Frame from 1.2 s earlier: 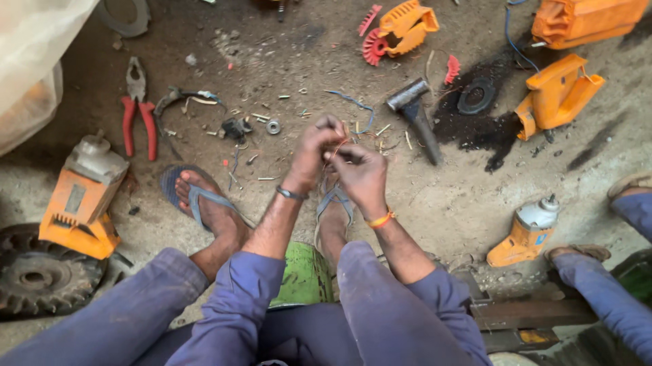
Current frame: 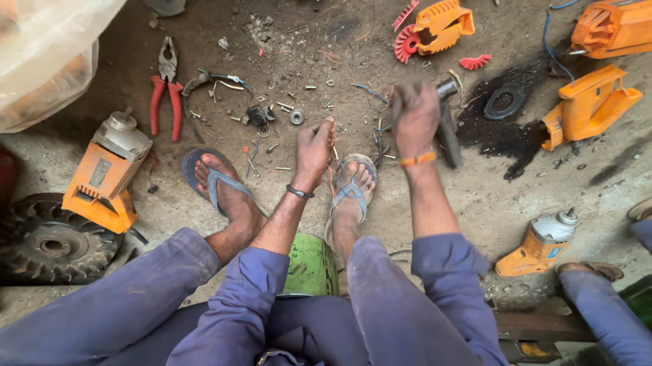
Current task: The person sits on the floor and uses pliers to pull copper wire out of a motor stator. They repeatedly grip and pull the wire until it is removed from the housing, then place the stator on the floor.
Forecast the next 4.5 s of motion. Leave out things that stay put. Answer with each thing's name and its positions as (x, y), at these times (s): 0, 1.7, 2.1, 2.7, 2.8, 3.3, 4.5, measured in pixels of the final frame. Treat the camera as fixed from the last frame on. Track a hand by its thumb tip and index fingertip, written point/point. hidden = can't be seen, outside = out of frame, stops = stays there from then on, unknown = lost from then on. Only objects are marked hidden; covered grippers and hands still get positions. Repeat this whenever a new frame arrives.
bundle of copper wire: (391, 100) (387, 159) (390, 172) (407, 166) (409, 167) (393, 166) hidden
left hand: (333, 106)/(332, 133) (384, 117)/(386, 106) (396, 44)/(392, 44) (324, 76)/(322, 66) (327, 73)/(325, 61) (342, 55)/(336, 39) (263, 291)/(334, 287)
right hand: (393, 82)/(396, 78) (404, 111)/(382, 112) (397, 115)/(386, 140) (426, 126)/(424, 152) (425, 127)/(425, 152) (394, 135)/(397, 123) (271, 361)/(252, 332)

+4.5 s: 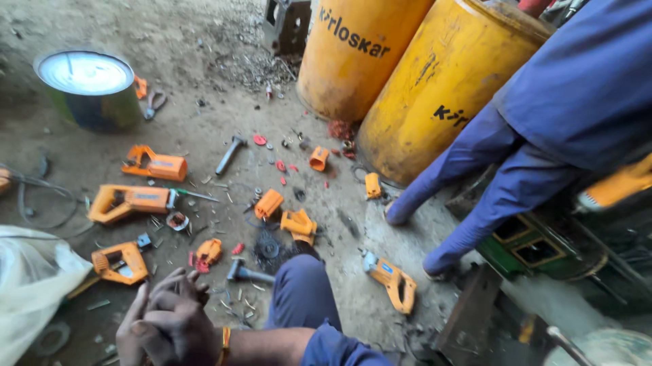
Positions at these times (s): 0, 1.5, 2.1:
left hand: (132, 283)/(165, 272) (157, 295)/(153, 271) (135, 292)/(159, 282)
right hand: (145, 295)/(139, 314) (170, 267)/(158, 291) (137, 310)/(129, 292)

